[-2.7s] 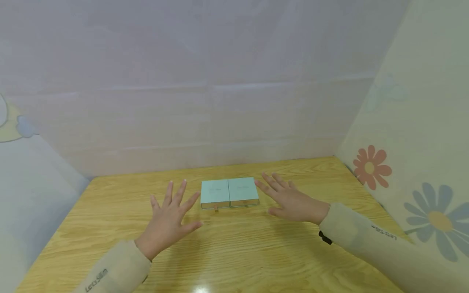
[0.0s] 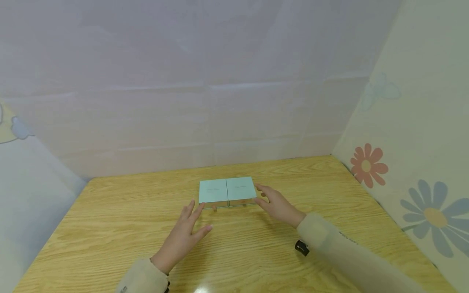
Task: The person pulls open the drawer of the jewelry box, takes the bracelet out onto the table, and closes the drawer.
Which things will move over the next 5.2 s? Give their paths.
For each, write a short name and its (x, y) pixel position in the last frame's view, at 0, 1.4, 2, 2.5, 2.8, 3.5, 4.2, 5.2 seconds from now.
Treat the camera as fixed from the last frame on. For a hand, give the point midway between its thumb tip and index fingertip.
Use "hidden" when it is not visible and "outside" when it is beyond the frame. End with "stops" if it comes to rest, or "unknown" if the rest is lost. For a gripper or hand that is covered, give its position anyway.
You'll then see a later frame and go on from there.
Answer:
right hand: (260, 193) (258, 184) (257, 181) (257, 182) (256, 184) (258, 187) stops

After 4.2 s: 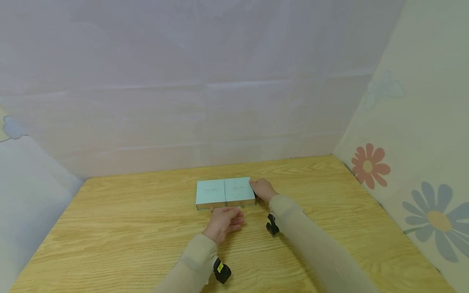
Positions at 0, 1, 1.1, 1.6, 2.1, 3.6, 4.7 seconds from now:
left hand: (244, 210) (248, 206) (248, 206) (249, 204) (251, 203) (248, 205) (250, 207)
right hand: (256, 188) (256, 188) (256, 188) (256, 188) (254, 187) (254, 179) (254, 179)

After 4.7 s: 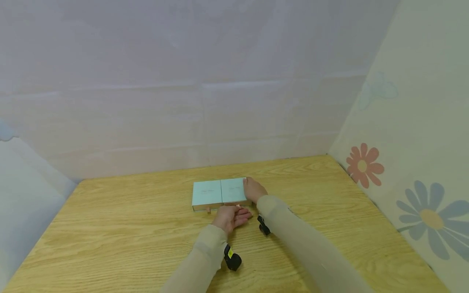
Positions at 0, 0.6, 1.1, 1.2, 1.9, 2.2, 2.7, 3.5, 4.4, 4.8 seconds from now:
left hand: (246, 207) (247, 209) (248, 211) (248, 211) (249, 213) (249, 213) (248, 214) stops

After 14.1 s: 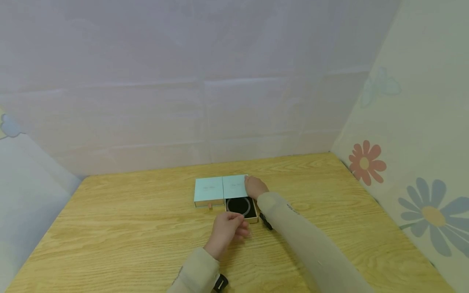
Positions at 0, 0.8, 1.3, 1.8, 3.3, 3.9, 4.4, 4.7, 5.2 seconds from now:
left hand: (248, 218) (250, 210) (253, 217) (252, 215) (247, 210) (243, 204) (235, 199) (230, 198) (226, 199)

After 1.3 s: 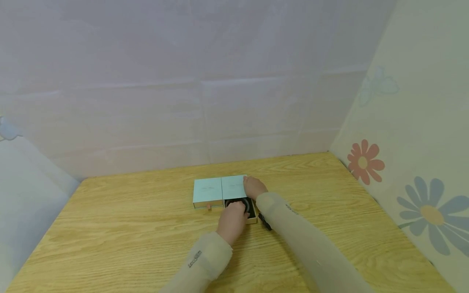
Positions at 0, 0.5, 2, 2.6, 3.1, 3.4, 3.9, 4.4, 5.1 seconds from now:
pale bangle bracelet: (238, 205) (238, 205) (239, 204) (236, 203) (232, 205) (230, 205) (229, 205) (227, 205) (217, 205)
left hand: (253, 217) (251, 216) (246, 211) (242, 205) (234, 199) (229, 198) (225, 199) (222, 202) (212, 203)

